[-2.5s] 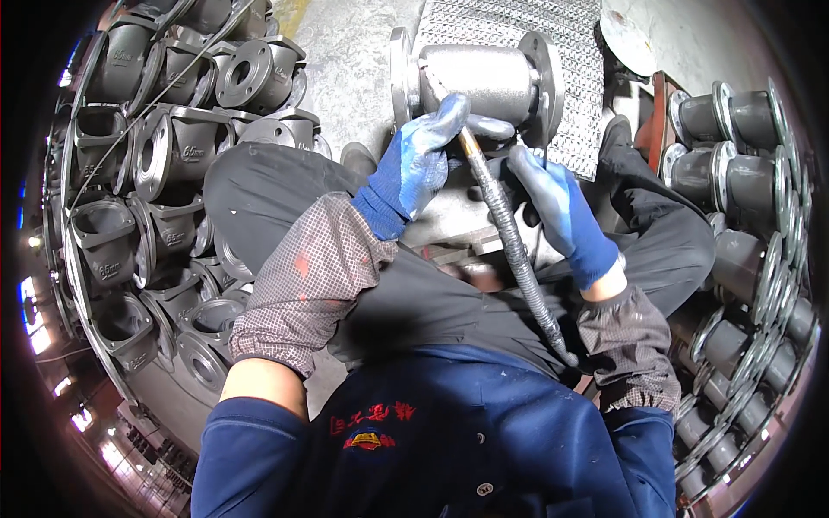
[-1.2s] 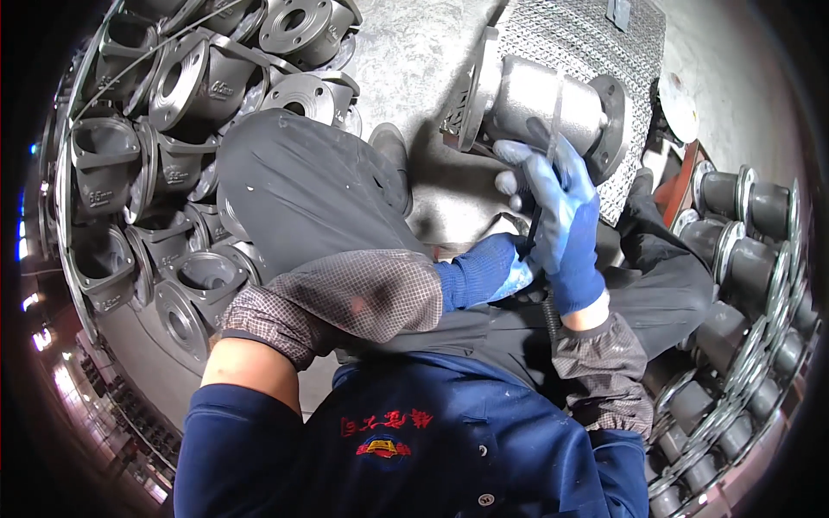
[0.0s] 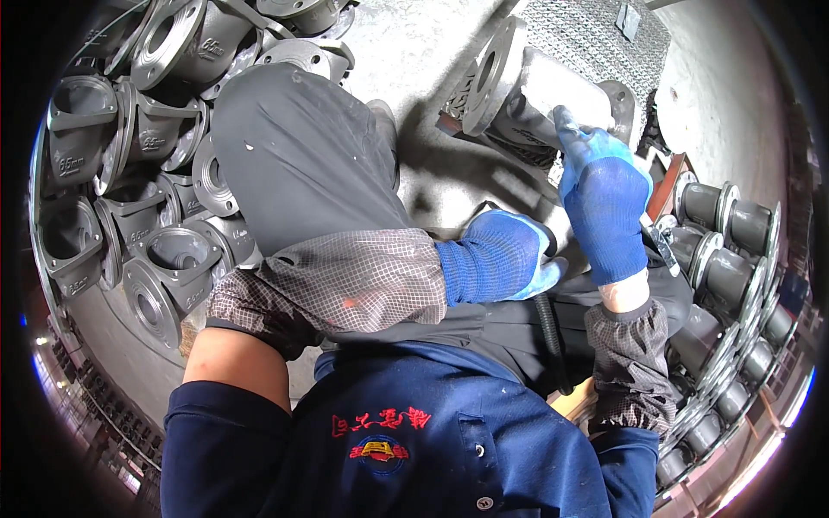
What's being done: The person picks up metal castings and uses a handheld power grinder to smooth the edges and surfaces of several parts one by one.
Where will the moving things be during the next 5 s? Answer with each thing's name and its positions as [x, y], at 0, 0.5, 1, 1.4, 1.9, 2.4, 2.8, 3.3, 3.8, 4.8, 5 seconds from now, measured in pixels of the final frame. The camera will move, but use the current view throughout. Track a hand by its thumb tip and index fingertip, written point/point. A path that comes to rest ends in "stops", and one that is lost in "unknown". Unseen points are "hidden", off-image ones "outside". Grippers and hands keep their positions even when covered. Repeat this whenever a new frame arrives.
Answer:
grey flanged metal valve casting: [547, 98] [560, 104] [544, 98] [544, 98] [544, 98] [544, 98] [544, 98] [530, 100] [548, 117] [528, 66] [528, 66]
pointed tool with ribbed grey hose handle: [548, 326] [526, 300] stops
thin flat metal file: [635, 214] [642, 228] [649, 241] [636, 203] [638, 204] [659, 223] [652, 184] [585, 154] [574, 198] [573, 136] [576, 132]
left hand: [557, 265]/[538, 254] [564, 169]/[558, 113] [513, 217]/[487, 203] [522, 218]/[486, 210] [521, 216]/[483, 213] [533, 202]/[511, 190] [553, 153]/[522, 145] [481, 20]/[489, 34] [559, 68]/[593, 56] outside outside
right hand: [576, 153]/[562, 130] [663, 148]/[663, 109] [593, 153]/[575, 112] [579, 138]/[556, 104] [576, 142]/[559, 118] [612, 129]/[597, 88] [672, 143]/[663, 126] [599, 123]/[600, 111] [572, 159]/[589, 140] [603, 90]/[594, 83] [604, 90]/[592, 84]

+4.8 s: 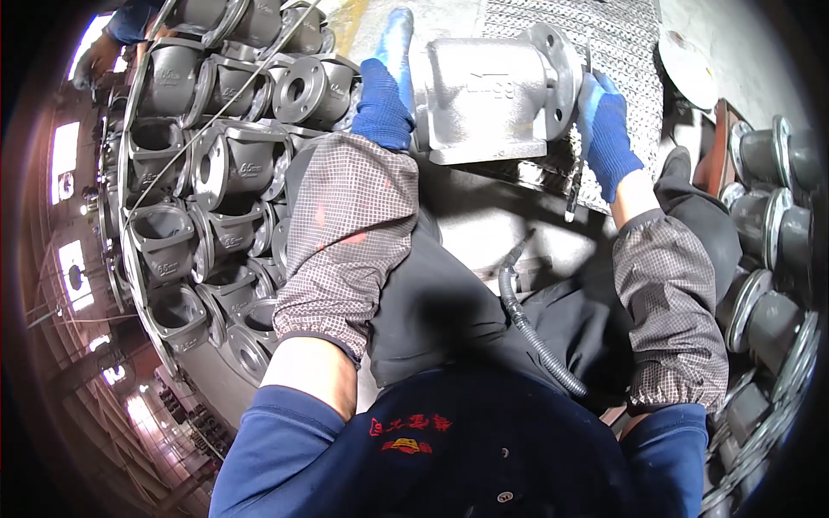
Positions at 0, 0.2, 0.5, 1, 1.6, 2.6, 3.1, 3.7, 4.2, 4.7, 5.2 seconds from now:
grey flanged metal valve casting: [490, 96] [490, 96] [490, 94] [508, 102] [566, 126] [510, 142] [512, 131] [520, 120] [543, 116] stops
thin flat metal file: [580, 140] [580, 135] [583, 144] [639, 138] [662, 164] [622, 152] [609, 142] [636, 150] [648, 163] [672, 173] [693, 182]
left hand: [415, 26]/[421, 10] [415, 30]/[419, 14] [422, 26]/[427, 12] [488, 38]/[458, 24] [606, 204]/[642, 148] [426, 83]/[430, 68] [449, 82]/[460, 84] [500, 69]/[522, 77] [590, 122]/[571, 78] [590, 52]/[563, 49] [579, 45]/[551, 46]
right hand: [586, 77]/[582, 71] [585, 77]/[578, 73] [589, 81]/[577, 79] [642, 77]/[625, 67] [664, 107]/[636, 102] [605, 109]/[589, 102] [596, 100]/[580, 106] [629, 99]/[612, 76] [648, 96]/[616, 83] [658, 155]/[649, 126] [651, 146]/[627, 122]

